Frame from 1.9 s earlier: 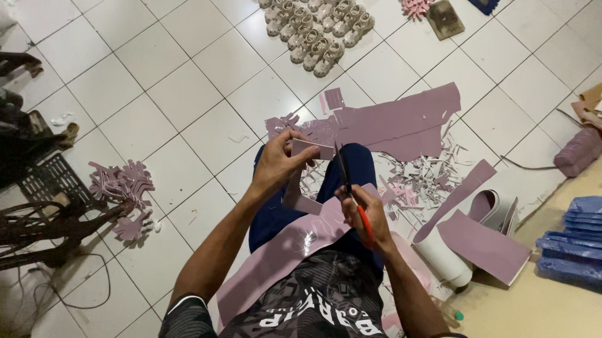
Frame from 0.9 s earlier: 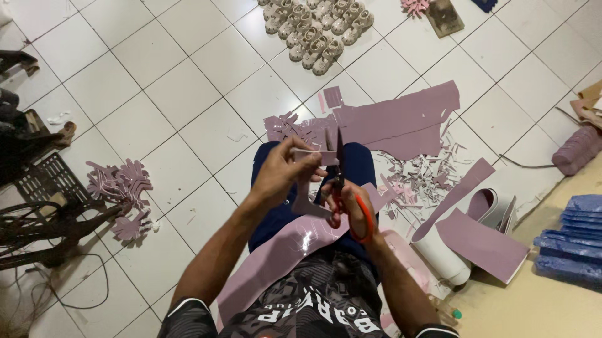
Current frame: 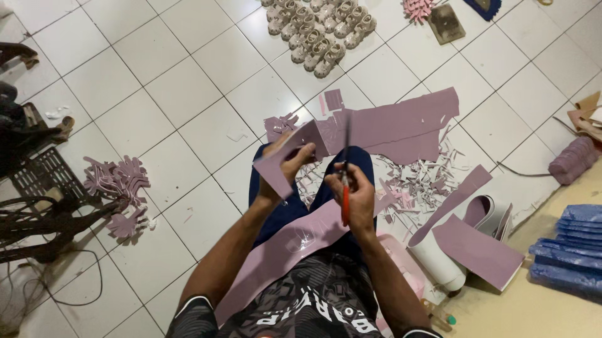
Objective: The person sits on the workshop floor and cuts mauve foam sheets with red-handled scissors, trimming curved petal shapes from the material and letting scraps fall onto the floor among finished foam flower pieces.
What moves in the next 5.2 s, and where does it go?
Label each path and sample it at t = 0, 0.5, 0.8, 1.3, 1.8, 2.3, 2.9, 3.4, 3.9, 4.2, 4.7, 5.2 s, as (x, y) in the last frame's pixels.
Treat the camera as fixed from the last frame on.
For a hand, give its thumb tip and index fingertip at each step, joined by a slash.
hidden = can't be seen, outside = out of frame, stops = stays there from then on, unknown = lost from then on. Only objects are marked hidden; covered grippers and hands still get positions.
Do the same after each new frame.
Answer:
red-handled scissors: (345, 175) (332, 184) (333, 185) (333, 184) (340, 182) (339, 181) (336, 178) (336, 180) (336, 183) stops
U-shaped mauve foam piece: (287, 152) (279, 140) (280, 141) (282, 145) (298, 166) (299, 164) (282, 155) (284, 138) (308, 118) (314, 117) (322, 130) (314, 137)
left hand: (313, 147)/(311, 134) (309, 144)/(301, 115) (311, 145)/(304, 116) (311, 143)/(307, 123) (320, 160)/(320, 149) (321, 155)/(318, 143) (320, 162)/(318, 145) (319, 164)/(309, 136) (316, 160)/(305, 130) (310, 149)/(309, 130) (319, 160)/(318, 144) (316, 153)/(313, 131)
right hand: (330, 178)/(336, 168) (326, 191)/(318, 179) (328, 192)/(318, 181) (324, 192)/(324, 203) (335, 188)/(322, 188) (332, 186)/(321, 190) (327, 188)/(320, 182) (332, 187)/(319, 181) (332, 190)/(321, 192) (327, 194)/(320, 197) (334, 189)/(319, 191) (326, 196)/(317, 194)

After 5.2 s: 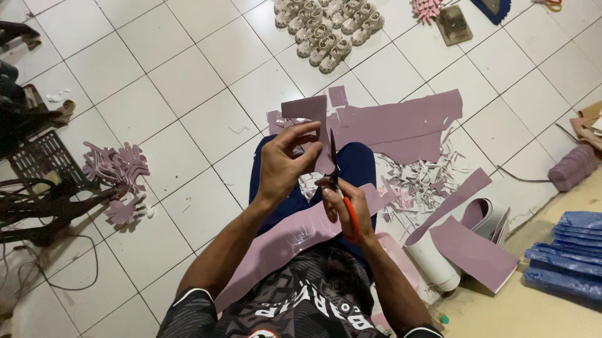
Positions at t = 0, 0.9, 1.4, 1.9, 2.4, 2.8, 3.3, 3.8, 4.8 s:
red-handled scissors: (336, 180) (339, 188) (341, 180) (349, 180) (347, 184) (345, 182) (338, 170) (338, 178) (343, 180)
U-shaped mauve foam piece: (319, 130) (323, 162) (337, 178) (346, 186) (330, 183) (328, 169) (307, 167) (303, 156) (300, 161)
left hand: (319, 146)/(318, 124) (315, 136)/(310, 116) (326, 156)/(327, 140) (338, 166)/(337, 150) (334, 165)/(324, 133) (321, 166)/(311, 135) (327, 159)/(317, 129) (322, 156)/(321, 133) (324, 160)/(328, 147)
right hand: (328, 190)/(319, 188) (329, 191)/(322, 199) (331, 184)/(320, 184) (334, 183)/(330, 189) (340, 190)/(331, 194) (336, 188)/(327, 193) (335, 174)/(319, 175) (337, 182)/(319, 185) (342, 185)/(324, 189)

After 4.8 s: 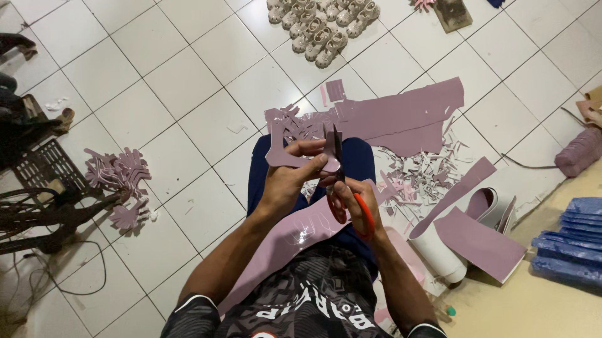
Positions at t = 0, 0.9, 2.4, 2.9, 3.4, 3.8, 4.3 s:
red-handled scissors: (340, 177) (368, 187) (360, 192) (405, 180) (446, 192) (373, 184) (359, 216)
U-shaped mauve foam piece: (296, 160) (302, 144) hidden hidden hidden hidden hidden
long glossy mauve foam strip: (290, 238) (290, 238) (396, 122) (431, 120) (367, 175) (298, 198) (301, 181)
left hand: (320, 158)/(324, 145) (322, 136)/(321, 123) (388, 109)/(375, 80) (412, 136)/(419, 103) (306, 156)/(310, 144) (233, 199)/(237, 187) (251, 175)/(250, 157)
right hand: (339, 182)/(322, 187) (366, 184)/(349, 191) (340, 194)/(351, 185) (381, 178)/(396, 161) (437, 200)/(453, 187) (362, 191)/(377, 182) (353, 235)/(360, 210)

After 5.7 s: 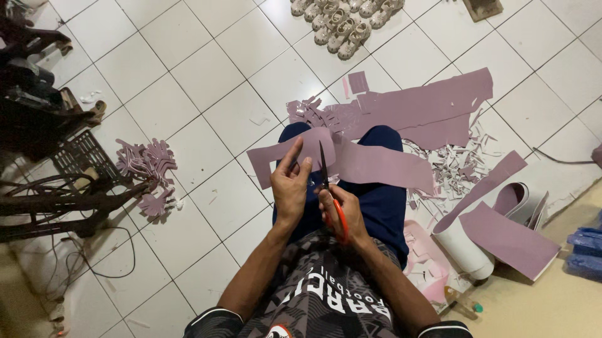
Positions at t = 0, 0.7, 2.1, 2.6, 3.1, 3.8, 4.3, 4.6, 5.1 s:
red-handled scissors: (327, 187) (310, 193) (361, 161) (368, 163) (357, 166) (358, 168) (360, 171) (368, 164) (370, 165)
long glossy mauve foam strip: (348, 161) (329, 173) (368, 160) stops
U-shaped mauve foam piece: hidden hidden (312, 103) (316, 105) (338, 91) (352, 103) (354, 106) (372, 120) (372, 122)
left hand: (308, 160)/(298, 139) (290, 183)/(279, 164) (332, 121)/(328, 108) (334, 125)/(324, 101) (327, 117)/(328, 87) (341, 126)/(343, 98) (335, 117)/(339, 107) (348, 132)/(352, 123) (350, 136)/(353, 131)
right hand: (321, 192)/(316, 196) (310, 195)/(310, 211) (359, 166)/(347, 171) (361, 170)/(361, 184) (352, 173)/(348, 177) (351, 174)/(347, 175) (351, 177)/(353, 187) (359, 170)/(349, 169) (369, 172)/(354, 179)

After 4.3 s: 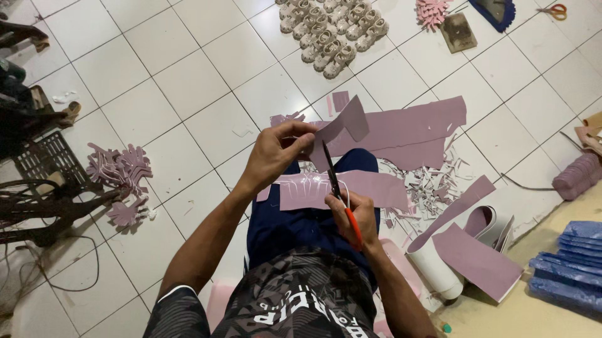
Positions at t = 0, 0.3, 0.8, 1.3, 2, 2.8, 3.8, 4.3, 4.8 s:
red-handled scissors: (337, 192) (344, 186) (346, 187) (348, 187) (346, 191) (349, 190) (347, 189) (341, 182) (339, 180)
U-shaped mauve foam piece: (332, 130) (349, 144) (349, 146) (341, 142) (342, 150) (344, 162) (345, 179) (360, 171) (360, 165)
left hand: (313, 139)/(318, 129) (326, 155)/(330, 146) (327, 158)/(331, 153) (331, 158)/(325, 144) (335, 163)/(338, 137) (337, 167)/(337, 144) (326, 158)/(330, 144) (325, 157)/(325, 148) (326, 157)/(326, 148)
right hand: (328, 198)/(329, 207) (336, 191)/(326, 190) (345, 194)/(330, 200) (342, 194)/(331, 203) (339, 195)/(327, 195) (337, 190)/(328, 188) (336, 194)/(323, 191) (337, 188)/(322, 190) (333, 186)/(323, 193)

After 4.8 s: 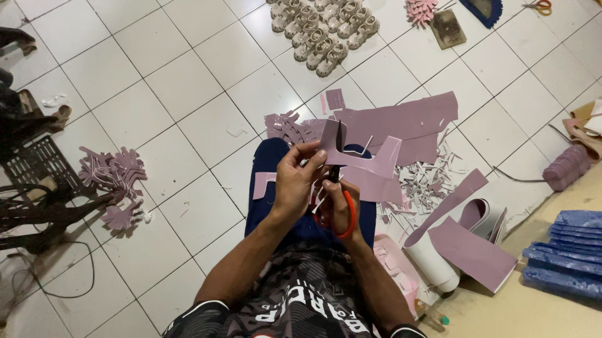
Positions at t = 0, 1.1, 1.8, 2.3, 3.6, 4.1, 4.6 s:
red-handled scissors: (335, 176) (345, 179) (342, 176) (373, 164) (338, 178) (341, 177) (343, 176)
U-shaped mauve foam piece: (356, 161) (294, 167) (308, 180) (313, 178) (294, 130) (306, 152) (314, 160)
left hand: (322, 153)/(321, 145) (313, 150)/(312, 140) (320, 152)/(320, 146) (315, 154)/(326, 155) (323, 146)/(313, 114) (326, 155)/(323, 142) (331, 154)/(325, 143)
right hand: (329, 182)/(319, 189) (335, 189)/(332, 185) (339, 187)/(328, 190) (350, 166)/(356, 160) (331, 183)/(331, 196) (337, 184)/(327, 181) (338, 180)/(324, 181)

